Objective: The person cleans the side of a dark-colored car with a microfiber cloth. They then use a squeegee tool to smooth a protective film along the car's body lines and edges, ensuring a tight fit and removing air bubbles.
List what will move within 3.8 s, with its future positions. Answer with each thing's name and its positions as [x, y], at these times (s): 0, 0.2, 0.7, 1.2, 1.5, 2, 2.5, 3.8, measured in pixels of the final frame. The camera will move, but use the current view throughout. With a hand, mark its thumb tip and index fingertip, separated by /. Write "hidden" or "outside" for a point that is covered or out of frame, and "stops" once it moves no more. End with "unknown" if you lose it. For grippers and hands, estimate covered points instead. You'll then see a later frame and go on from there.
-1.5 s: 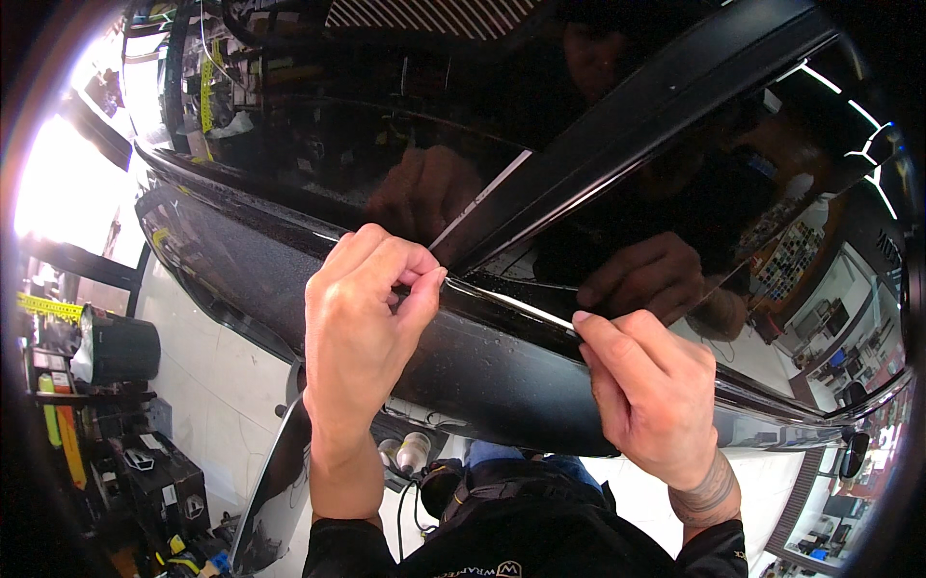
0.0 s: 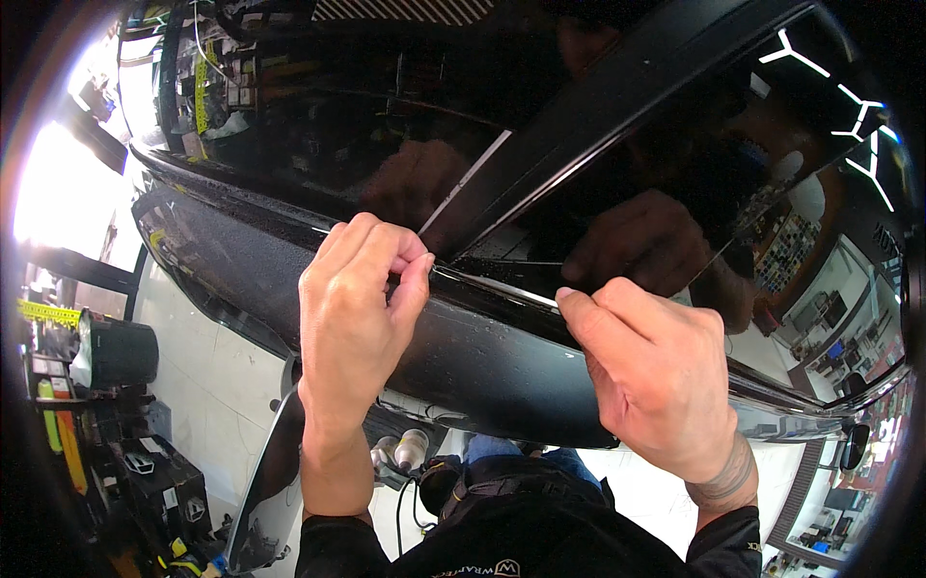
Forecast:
slim silver utility knife: [527, 295] [525, 295] [530, 295] [534, 301] [540, 300] [540, 295] [545, 305] [567, 313]
right hand: [592, 333]/[567, 303] [589, 334]/[569, 310] [600, 330]/[579, 308] [615, 339]/[586, 315] [616, 338]/[588, 311] [612, 328]/[596, 315] [603, 328]/[608, 332] [620, 338]/[618, 324]

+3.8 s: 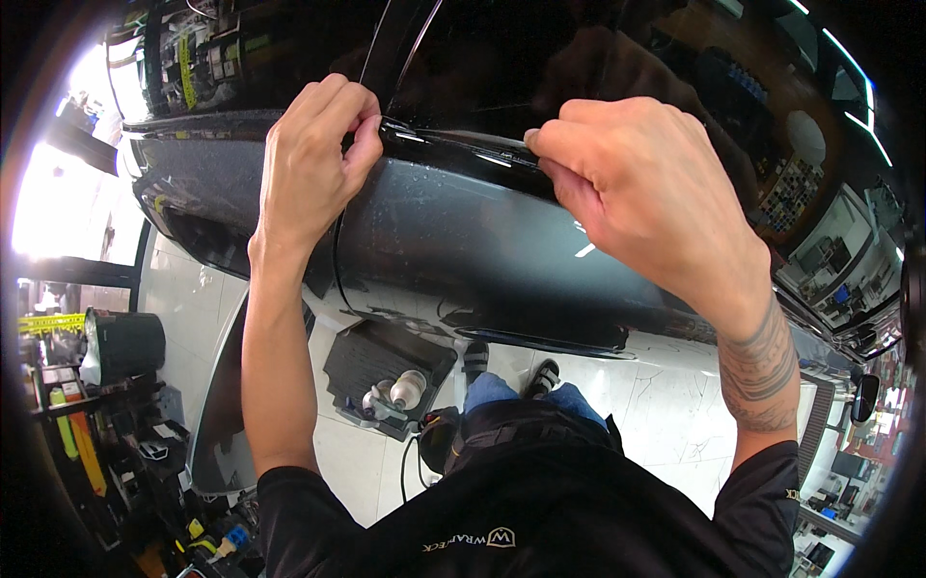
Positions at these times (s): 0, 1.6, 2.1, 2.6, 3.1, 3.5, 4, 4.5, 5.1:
slim silver utility knife: [501, 142] [530, 150] [528, 150] [532, 153] [547, 158] [562, 164] [581, 170] [610, 183] [622, 186]
long thin strip of clear film: [394, 124] [409, 129] [426, 134] [436, 135] [439, 134] [444, 135] [449, 134] [454, 130] [482, 149]
left hand: [369, 119]/[365, 116] [384, 136]/[383, 127] [411, 138]/[405, 123] [422, 135]/[416, 122] [417, 132]/[411, 120] [414, 127]/[408, 118] [412, 123]/[405, 114] [401, 115]/[394, 109] [449, 160]/[446, 129]
right hand: [561, 163]/[557, 151] [588, 169]/[603, 180] [585, 164]/[590, 172] [588, 169]/[592, 173] [601, 176]/[601, 174] [614, 185]/[613, 176] [630, 193]/[622, 178] [655, 209]/[663, 211] [672, 214]/[668, 207]

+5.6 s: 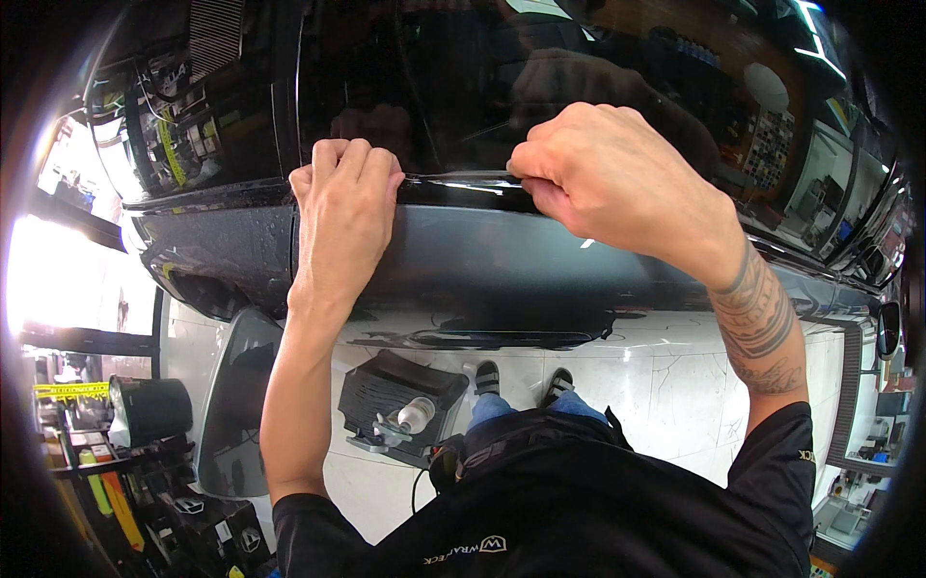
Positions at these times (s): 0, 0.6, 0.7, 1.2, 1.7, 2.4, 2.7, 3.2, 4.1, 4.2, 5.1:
slim silver utility knife: [492, 175] [517, 177] [523, 177] [548, 182] [577, 187] [624, 196] [643, 200] [675, 207] [720, 218] [724, 221] [760, 233]
long thin strip of clear film: [414, 176] [418, 174] [418, 173] [422, 171] [427, 168] [440, 166] [447, 164] [457, 164] [461, 167] [460, 169] [455, 175]
left hand: [395, 176]/[390, 170] [389, 171]/[384, 166] [388, 171]/[383, 166] [382, 166]/[376, 162] [374, 162]/[369, 158] [362, 152]/[356, 150] [357, 149]/[347, 149] [345, 141]/[335, 141] [313, 136]/[298, 138] [307, 136]/[294, 140] [271, 142]/[265, 144]
right hand: [545, 182]/[550, 184] [570, 184]/[567, 183] [575, 187]/[572, 183] [601, 195]/[593, 189] [625, 199]/[619, 192] [669, 212]/[664, 206] [687, 215]/[680, 211] [711, 224]/[710, 218] [746, 234]/[747, 230] [750, 236]/[750, 231] [779, 246]/[782, 244]

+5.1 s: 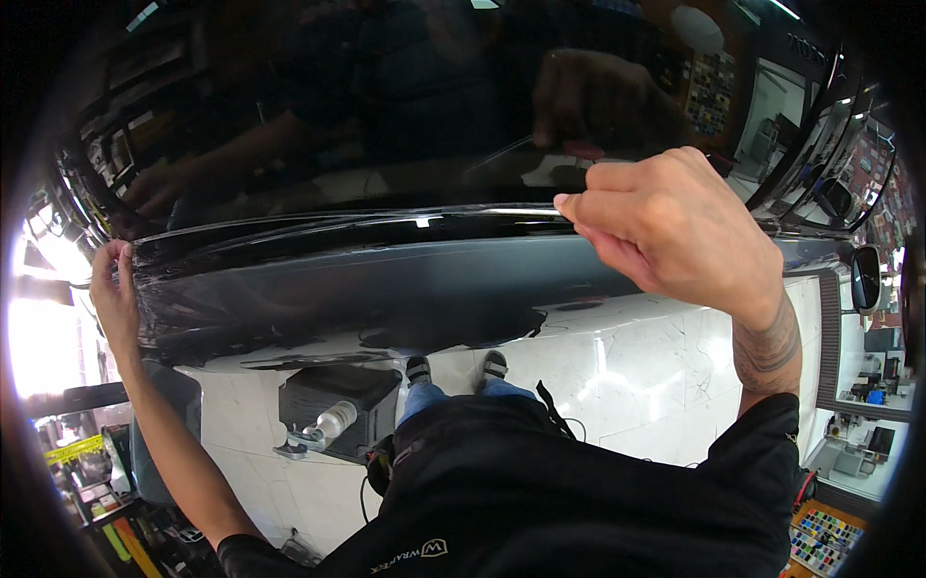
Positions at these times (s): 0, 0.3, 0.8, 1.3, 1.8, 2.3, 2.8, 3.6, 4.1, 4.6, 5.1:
slim silver utility knife: [540, 210] [568, 211] [611, 209] [641, 212] [665, 211] [676, 212] [670, 213] [660, 214] [652, 212] [674, 214] [698, 217]
long thin strip of clear film: [263, 218] [270, 218] [273, 211] [277, 211] [283, 203] [299, 209] [408, 213] [477, 192] [468, 194] [477, 191] [480, 187]
left hand: [122, 248]/[122, 247] [119, 249]/[119, 248] [112, 250]/[113, 246] [108, 256]/[106, 246] [104, 257]/[103, 252] [106, 252]/[108, 244] [347, 228]/[305, 234] [477, 196]/[467, 198] [460, 197]/[448, 198] [448, 192]/[433, 192] [433, 186]/[414, 187]
right hand: [586, 220]/[594, 217] [613, 221]/[614, 218] [653, 221]/[649, 217] [678, 224]/[678, 219] [700, 221]/[698, 219] [707, 222]/[703, 216] [704, 222]/[699, 219] [692, 216]/[686, 214] [682, 216]/[676, 207] [702, 219]/[697, 212] [722, 221]/[717, 217]

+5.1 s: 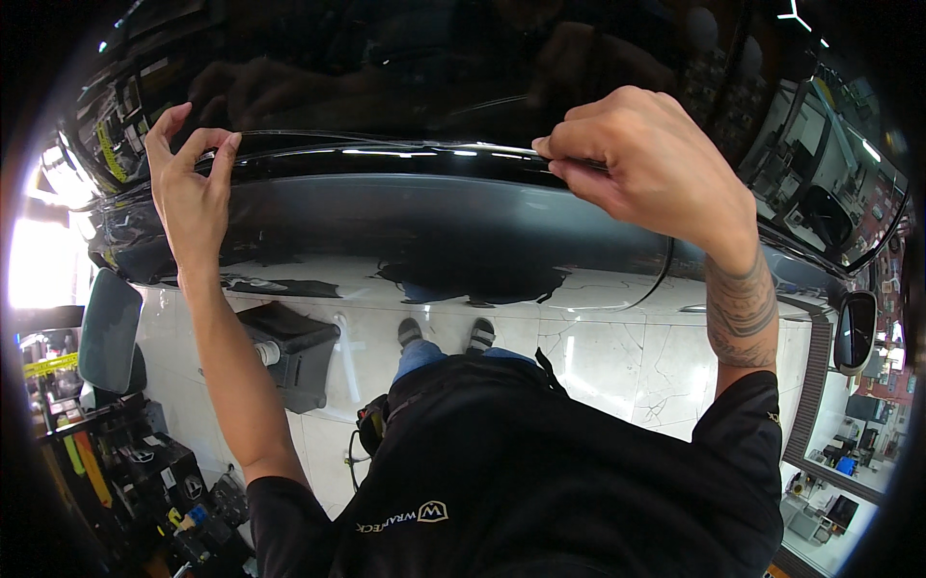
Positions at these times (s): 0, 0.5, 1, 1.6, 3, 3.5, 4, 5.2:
slim silver utility knife: [518, 150] [568, 159] [608, 169] [640, 178] [683, 190] [697, 191] [706, 193] [718, 204]
long thin strip of clear film: [311, 133] [324, 130] [326, 130] [334, 129] [341, 131] [342, 132] [353, 138] [528, 151]
left hand: [232, 133]/[223, 135] [226, 133]/[215, 134] [218, 132]/[207, 131] [211, 131]/[199, 130] [192, 132]/[184, 130] [187, 131]/[179, 131] [181, 135]/[172, 134] [510, 155]/[498, 131]
right hand: [562, 158]/[559, 154] [608, 174]/[606, 167] [643, 182]/[637, 172] [672, 192]/[667, 182] [715, 205]/[703, 187] [725, 207]/[715, 192] [734, 210]/[723, 193] [744, 223]/[738, 212]

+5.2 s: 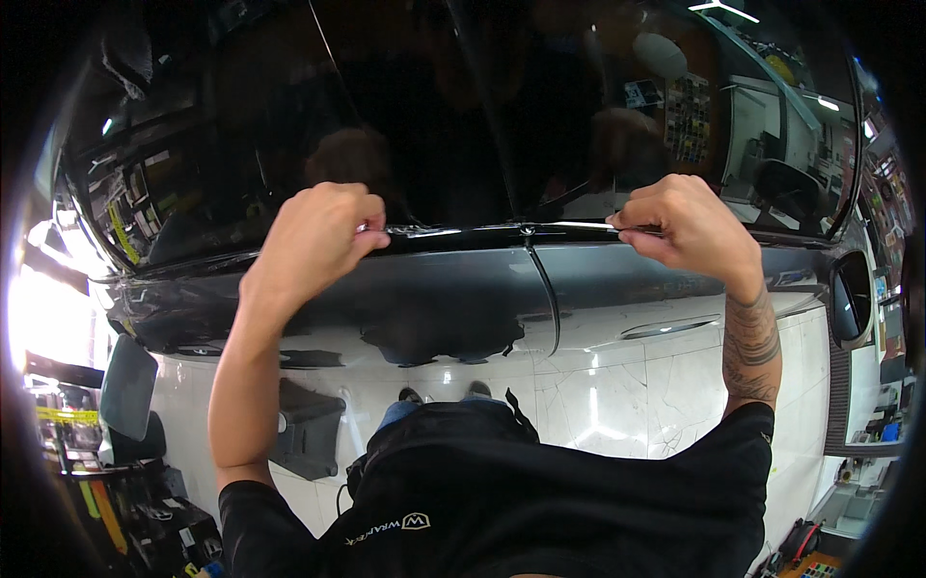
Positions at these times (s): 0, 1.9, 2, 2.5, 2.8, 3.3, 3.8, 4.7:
slim silver utility knife: [596, 225] [509, 317] [468, 338] [269, 381] [239, 386] [244, 376] [249, 383] [217, 405]
right hand: [631, 235]/[622, 226] [535, 314]/[528, 305] [494, 343]/[485, 337] [279, 387]/[272, 382] [245, 394]/[241, 388] [249, 386]/[248, 383] [252, 392]/[253, 389] [236, 416]/[230, 411]

